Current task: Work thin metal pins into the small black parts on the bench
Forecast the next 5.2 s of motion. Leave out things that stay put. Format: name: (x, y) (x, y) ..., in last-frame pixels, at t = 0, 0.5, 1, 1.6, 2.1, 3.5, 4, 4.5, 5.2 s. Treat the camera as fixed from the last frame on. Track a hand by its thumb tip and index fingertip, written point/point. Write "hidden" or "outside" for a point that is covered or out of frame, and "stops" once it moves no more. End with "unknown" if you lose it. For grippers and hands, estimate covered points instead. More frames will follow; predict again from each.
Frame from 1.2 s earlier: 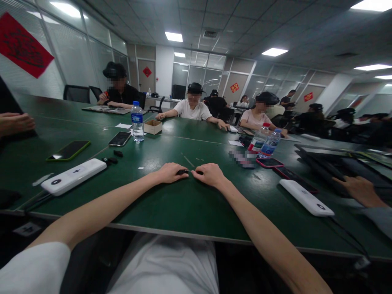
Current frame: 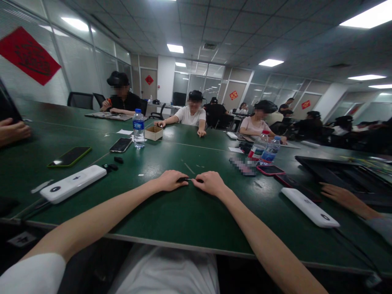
right hand: (193, 180)/(197, 182) (193, 180)/(195, 182) (194, 179)/(197, 181) (193, 180)/(198, 182) (193, 180)/(198, 182) (193, 180)/(198, 184) (194, 179)/(199, 183) (199, 179)/(205, 182) (200, 179)/(206, 183)

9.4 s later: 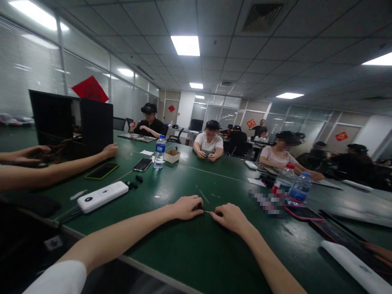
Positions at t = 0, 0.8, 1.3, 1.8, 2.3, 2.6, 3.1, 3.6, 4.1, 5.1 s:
thin metal pin tool: (209, 212) (207, 211) (208, 211) (207, 211) (209, 202) (206, 210) (206, 212) (204, 212) (206, 212) (202, 211)
right hand: (210, 212)/(217, 218) (210, 211)/(216, 217) (210, 211)/(217, 217) (209, 211)/(215, 215) (213, 202)/(214, 208) (211, 211)/(215, 215) (209, 212)/(215, 214) (207, 212)/(213, 218) (209, 211)/(215, 216) (203, 211)/(207, 215)

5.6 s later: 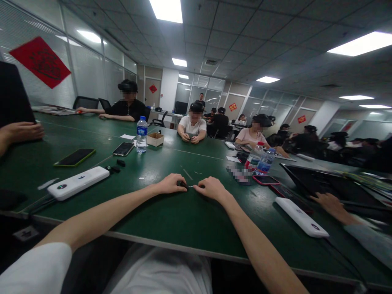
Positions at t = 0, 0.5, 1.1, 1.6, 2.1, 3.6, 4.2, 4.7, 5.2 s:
thin metal pin tool: (192, 187) (190, 187) (191, 187) (187, 180) (190, 186) (191, 186) (191, 186) (189, 187) (192, 182)

